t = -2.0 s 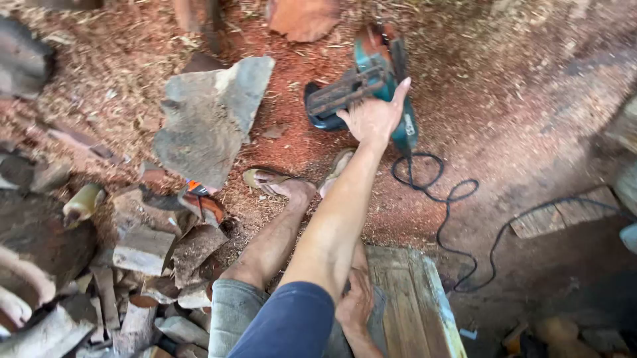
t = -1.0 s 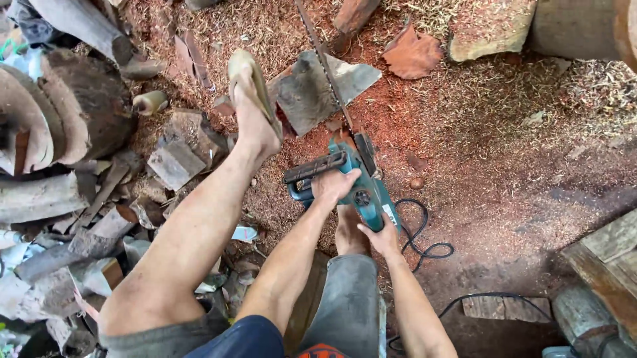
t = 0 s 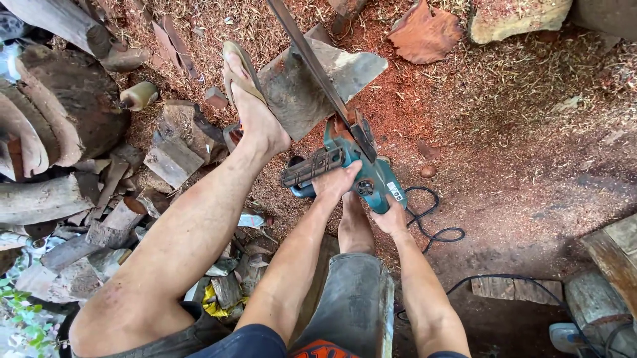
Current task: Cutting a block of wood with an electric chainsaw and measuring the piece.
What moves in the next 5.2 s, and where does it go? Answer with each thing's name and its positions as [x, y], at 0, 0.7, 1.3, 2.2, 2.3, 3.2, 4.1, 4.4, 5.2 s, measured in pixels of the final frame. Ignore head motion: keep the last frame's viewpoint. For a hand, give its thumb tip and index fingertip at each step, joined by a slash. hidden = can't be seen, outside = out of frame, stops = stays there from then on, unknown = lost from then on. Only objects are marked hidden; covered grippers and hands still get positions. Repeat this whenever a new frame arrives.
teal electric chainsaw: [354, 162] [358, 163] [360, 164] [361, 160] [360, 159] [361, 152] [360, 153] [362, 151] [361, 141]
left hand: [360, 163]/[343, 163] [363, 163]/[348, 166] [363, 161]/[344, 162] [359, 154]/[339, 158] [359, 154]/[341, 160] [359, 153]/[340, 152] [355, 147]/[335, 151] [357, 145]/[337, 153] [358, 145]/[342, 146]
right hand: [371, 212]/[379, 198] [372, 214]/[379, 195] [373, 215]/[380, 199] [371, 215]/[381, 201] [372, 215]/[381, 200] [375, 199]/[378, 183] [373, 207]/[377, 188] [373, 206]/[378, 189] [375, 190]/[380, 172]

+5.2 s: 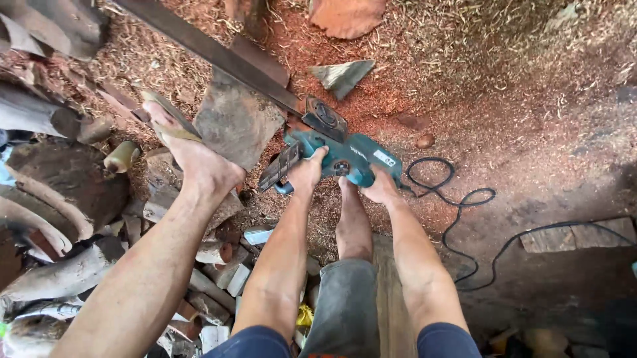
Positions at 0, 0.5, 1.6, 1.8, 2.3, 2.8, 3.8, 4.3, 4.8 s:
teal electric chainsaw: [328, 142] [404, 91] [412, 83] stops
large irregular grey wood block with red cut faces: [239, 114] [239, 114] [132, 85] [123, 83] [111, 108] [119, 167] [92, 247] [171, 221] [212, 191]
small triangular wood offcut: [341, 77] [341, 77] [350, 55] [345, 58] [328, 31] [282, 7] hidden hidden hidden
left hand: [328, 147]/[316, 152] [426, 100]/[414, 96] [227, 142]/[190, 81] [217, 142]/[196, 70] [212, 144]/[189, 75] [173, 128]/[152, 86] [205, 201]/[126, 188] [205, 172]/[206, 144] [205, 161]/[200, 135]
right hand: [362, 187]/[365, 167] [419, 153]/[438, 141] [368, 65]/[367, 35] [369, 64]/[360, 45] [347, 33]/outside outside [258, 169]/[223, 106] [283, 192]/[246, 181] [272, 146]/[271, 128]

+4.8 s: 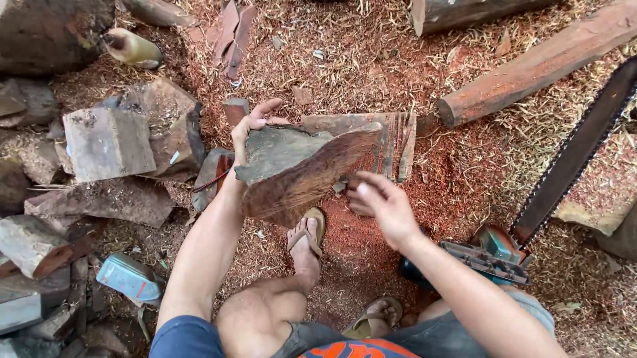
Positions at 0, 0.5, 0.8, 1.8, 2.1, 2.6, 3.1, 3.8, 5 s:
large irregular grey wood block with red cut faces: [304, 169] [343, 184] [387, 148] [366, 132] [375, 134] [372, 149] [376, 154] [379, 148] [442, 150]
left hand: [260, 123]/[278, 101] [343, 147]/[351, 97] [382, 150]/[378, 97] [324, 94]/[322, 72] [336, 108]/[318, 70] [342, 122]/[340, 99] [341, 136]/[340, 112] [342, 124]/[338, 111] [421, 167]/[417, 131]
right hand: [362, 188]/[359, 171] [376, 195]/[380, 179] [453, 154]/[453, 153] [438, 127]/[428, 131] [451, 120]/[446, 121] [460, 125]/[452, 122] [465, 125]/[465, 116] [461, 114]/[452, 113] [383, 329]/[389, 324]

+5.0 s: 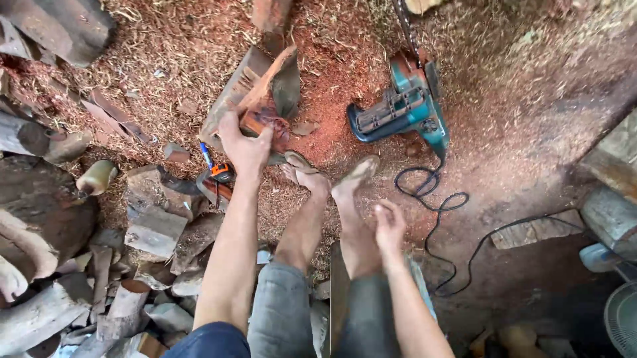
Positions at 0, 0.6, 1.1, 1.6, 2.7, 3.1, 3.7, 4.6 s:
large irregular grey wood block with red cut faces: [271, 97] [261, 118] [269, 139] [271, 138] [259, 138] [242, 140] [267, 136] [225, 132]
left hand: [272, 125]/[243, 109] [212, 153]/[228, 158] [221, 127]/[213, 132] [223, 107]/[216, 123] [202, 164]/[211, 158] [227, 184]/[206, 163] [251, 186]/[230, 166] [248, 180]/[220, 165]
right hand: [377, 210]/[380, 203] [312, 96]/[331, 68] [326, 110]/[331, 112] [321, 103]/[311, 113] [316, 150]/[314, 124] [316, 122]/[293, 110] [309, 122]/[298, 91] [283, 91]/[269, 91]

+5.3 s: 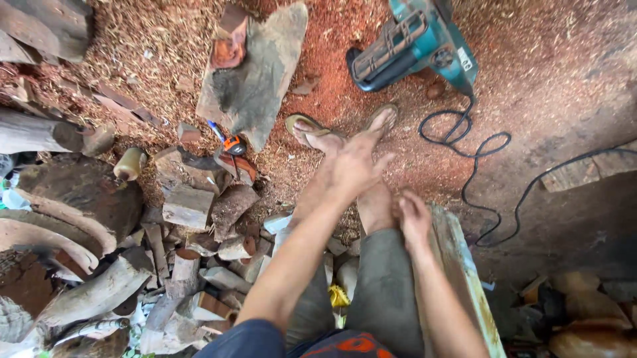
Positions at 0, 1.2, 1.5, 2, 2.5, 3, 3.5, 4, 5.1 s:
teal electric chainsaw: [420, 42] [377, 174] [361, 165] [344, 145] [338, 147] [341, 147] [343, 146] [344, 147] [345, 139]
left hand: [392, 157]/[377, 129] [390, 167]/[365, 178] [365, 163]/[339, 164] [354, 148]/[335, 153] [356, 146]/[341, 153] [351, 146]/[336, 152] [350, 144]/[339, 154] [349, 144]/[334, 152] [335, 134]/[319, 151]
right hand: [402, 200]/[403, 191] [391, 219]/[409, 189] [378, 205]/[388, 183] [377, 188]/[381, 171] [380, 191]/[381, 173] [380, 190]/[379, 171] [379, 189]/[377, 169] [380, 190]/[377, 170] [377, 192]/[378, 177]

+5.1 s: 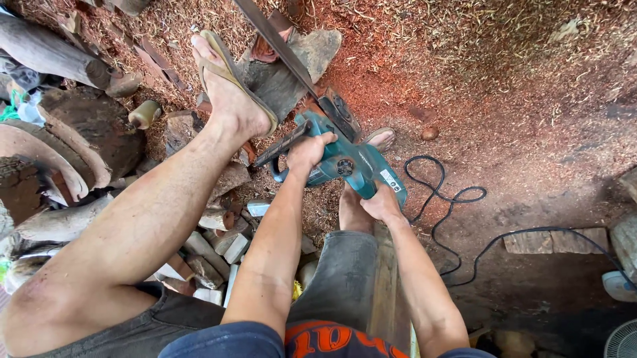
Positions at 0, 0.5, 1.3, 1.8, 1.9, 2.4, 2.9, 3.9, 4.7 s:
left hand: [334, 137]/[320, 149] [333, 134]/[323, 150] [333, 133]/[325, 152] [338, 134]/[324, 145] [339, 133]/[325, 143] [340, 135]/[327, 138] [338, 139]/[332, 142] stops
right hand: [363, 200]/[369, 187] [363, 201]/[369, 189] [361, 203]/[368, 192] [367, 191]/[371, 174] [368, 187]/[371, 171] [368, 183]/[369, 165] [370, 182]/[369, 164] [371, 183]/[371, 158] [372, 184]/[370, 159]

